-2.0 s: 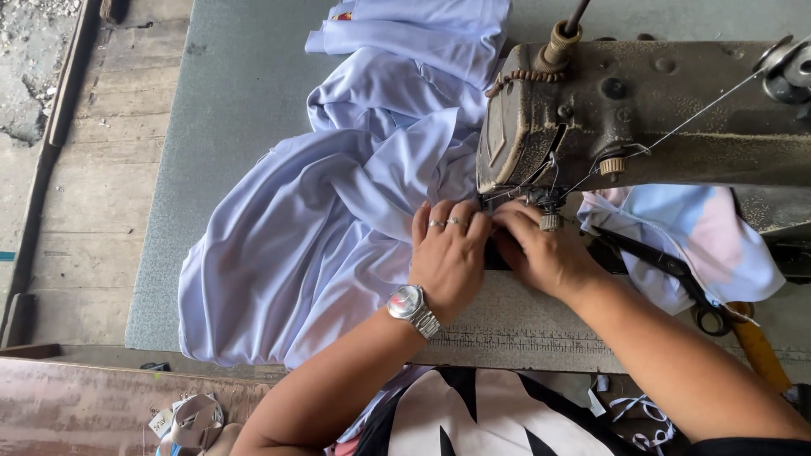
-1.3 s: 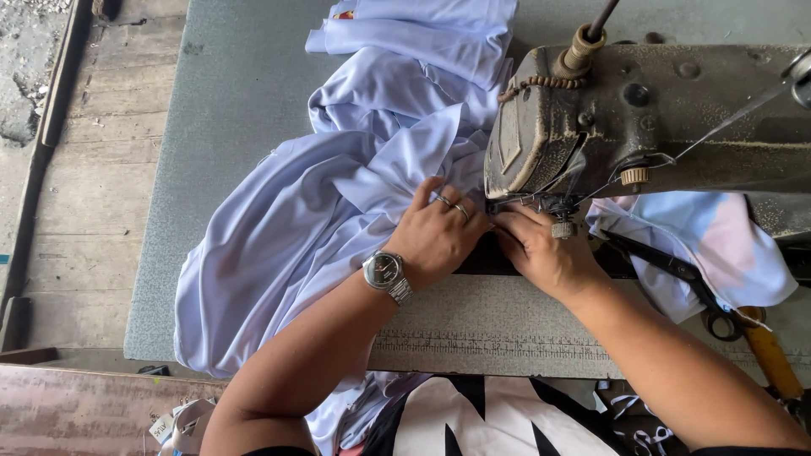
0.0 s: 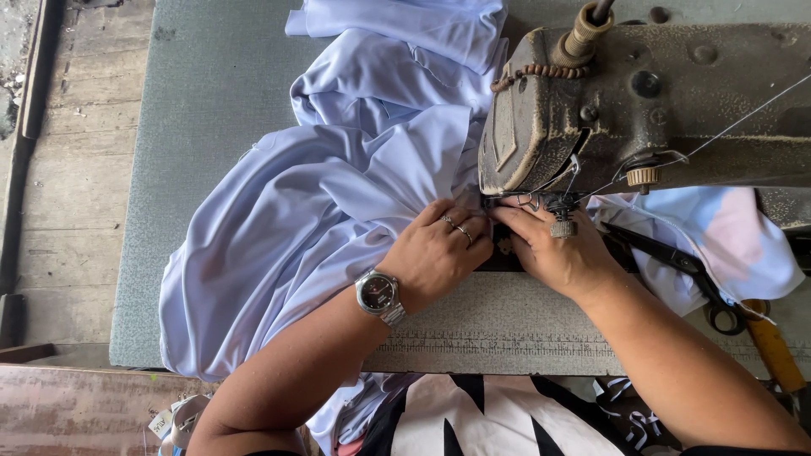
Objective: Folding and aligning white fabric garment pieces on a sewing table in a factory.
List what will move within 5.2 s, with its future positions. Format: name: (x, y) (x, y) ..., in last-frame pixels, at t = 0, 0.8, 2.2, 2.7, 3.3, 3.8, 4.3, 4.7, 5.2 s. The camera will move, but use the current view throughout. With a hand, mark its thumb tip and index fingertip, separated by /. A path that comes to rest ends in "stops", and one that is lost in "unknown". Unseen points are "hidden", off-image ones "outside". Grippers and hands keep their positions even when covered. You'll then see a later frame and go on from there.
white garment with red printed trim: (310, 241) (307, 244) (306, 246) (322, 261) (313, 274) (309, 274) (310, 277) stops
left hand: (483, 237)/(485, 243) (482, 228)/(482, 229) (525, 316)/(521, 324) (256, 269)/(266, 268) (46, 352)/(67, 375) (73, 332)/(80, 364) (93, 333)/(80, 344) (85, 334)/(66, 357) (44, 349)/(89, 394)
right hand: (513, 230)/(496, 217) (528, 237)/(504, 218) (514, 296)/(493, 236) (471, 256)/(468, 221) (455, 232)/(444, 213) stops

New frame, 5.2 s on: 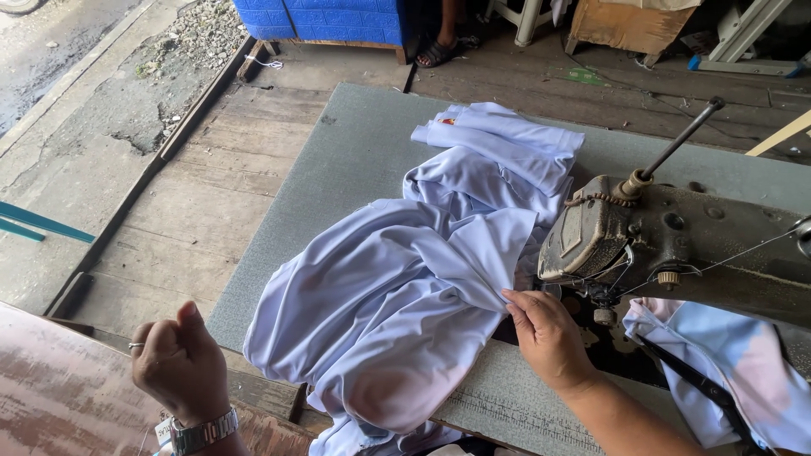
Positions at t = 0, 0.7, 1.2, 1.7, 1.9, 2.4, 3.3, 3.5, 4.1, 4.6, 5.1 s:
white garment with red printed trim: (387, 310) (416, 294) (396, 217) (389, 215) (386, 214) (377, 220) (376, 218) (372, 213) (388, 207) (389, 204) (391, 200)
left hand: (187, 301)/(193, 349) (401, 385)/(384, 327) (325, 220)/(335, 190) (514, 249)/(528, 234) (442, 261)/(447, 253) (441, 305)/(459, 287) (423, 278)/(436, 271) (423, 278)/(429, 274) (428, 273)/(425, 267) (445, 279)/(440, 276) (444, 279)/(444, 280)
right hand: (510, 310)/(506, 291) (514, 309)/(513, 292) (504, 310)/(498, 302) (507, 321)/(486, 314) (512, 322)/(492, 317) (513, 332)/(501, 328) (509, 332)/(504, 314) (506, 330)/(500, 309) (504, 328)/(510, 314) (500, 319)/(510, 298) (514, 319)/(513, 298)

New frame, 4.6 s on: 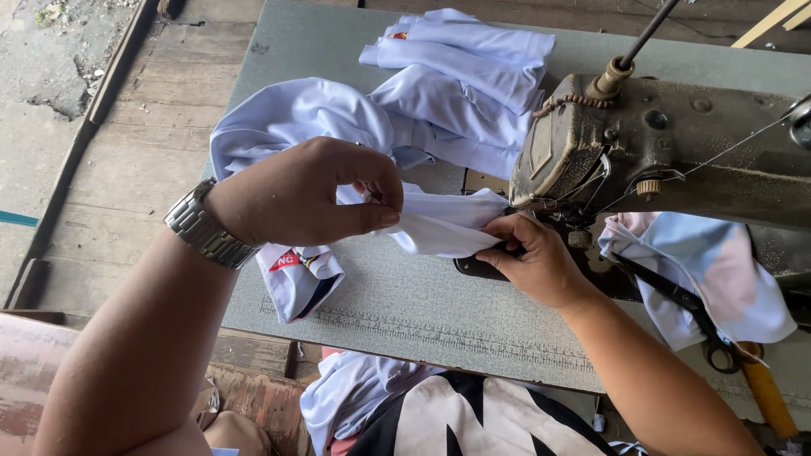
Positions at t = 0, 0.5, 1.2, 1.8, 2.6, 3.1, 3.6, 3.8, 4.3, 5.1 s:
white garment with red printed trim: (329, 139) (330, 133) (337, 172) (330, 173) (337, 170) (346, 179) (345, 177) (342, 178) (341, 170) (343, 170)
left hand: (399, 218)/(393, 216) (397, 219)/(398, 219) (488, 270)/(489, 272) (493, 266)/(491, 258) (444, 265)/(437, 263) (500, 283)/(503, 282) (488, 269)/(488, 275) (492, 262)/(491, 264) (454, 250)/(450, 245) (499, 277)/(498, 269)
right hand: (473, 254)/(481, 231) (486, 252)/(483, 231) (507, 305)/(499, 299) (521, 272)/(515, 269) (489, 263)/(481, 246) (509, 324)/(502, 321) (507, 303)/(502, 303) (510, 286)/(507, 287) (505, 254)/(502, 249) (503, 307)/(499, 303)

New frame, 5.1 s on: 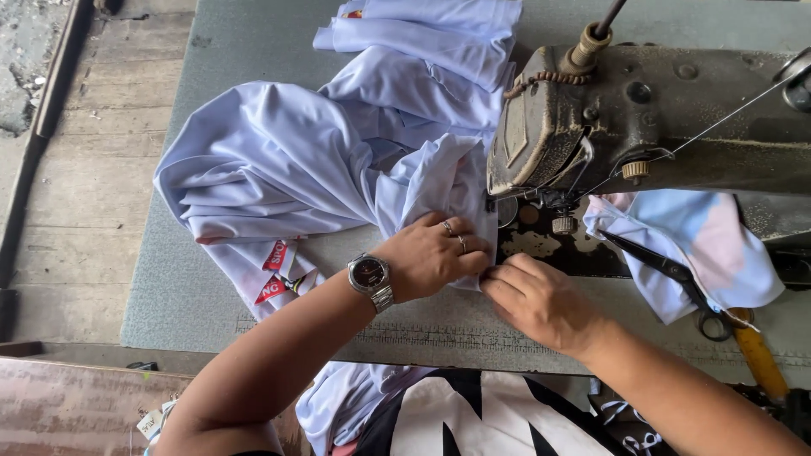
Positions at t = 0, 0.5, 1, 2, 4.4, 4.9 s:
white garment with red printed trim: (304, 171) (300, 169) (299, 172) (305, 168) (288, 176) (234, 174)
left hand: (481, 269)/(479, 260) (477, 255)/(459, 234) (460, 265)/(454, 268) (491, 261)/(482, 264) (478, 244)/(482, 227) (405, 183)/(397, 158)
right hand: (489, 296)/(485, 293) (497, 266)/(492, 262) (482, 246)/(479, 238) (507, 253)/(499, 249) unknown

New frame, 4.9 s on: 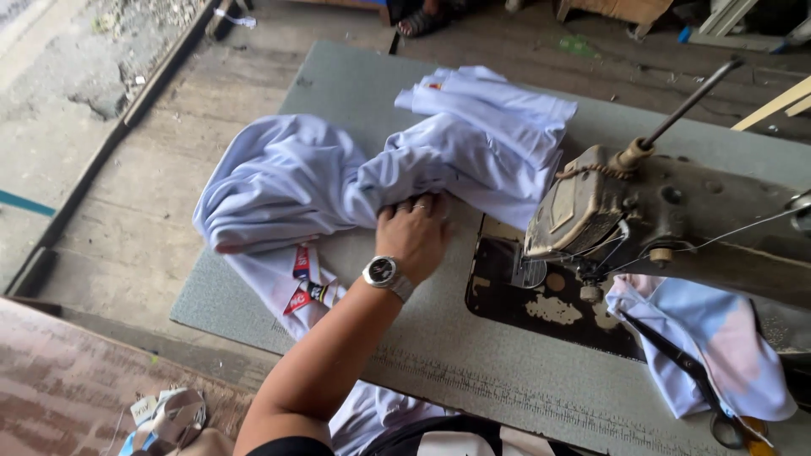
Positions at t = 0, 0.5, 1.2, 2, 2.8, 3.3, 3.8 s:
white garment with red printed trim: (310, 190) (328, 254) (346, 260) (347, 260) (352, 261) (335, 254) (345, 194)
black scissors: (687, 365) (687, 365) (656, 338) (532, 364) (626, 376) stops
left hand: (452, 229)/(449, 206) (480, 355)/(477, 362) (480, 369)/(500, 368) (478, 378)/(514, 330) (480, 378)/(511, 324) (418, 243)/(427, 221) (216, 114)/(191, 112)

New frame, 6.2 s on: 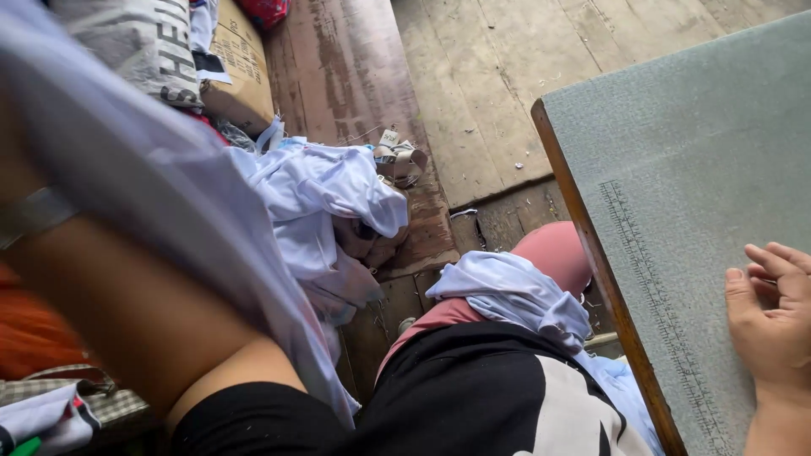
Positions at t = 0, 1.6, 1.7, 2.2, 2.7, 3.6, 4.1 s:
white garment with orange and gray print: hidden (755, 247) (761, 251) (757, 224) (799, 221) (808, 229) outside
left hand: (32, 45)/(40, 59) outside outside outside (770, 402)/(774, 392) (737, 412)/outside (729, 389)/(731, 376)
right hand: (738, 274)/(752, 252) outside outside outside outside outside outside

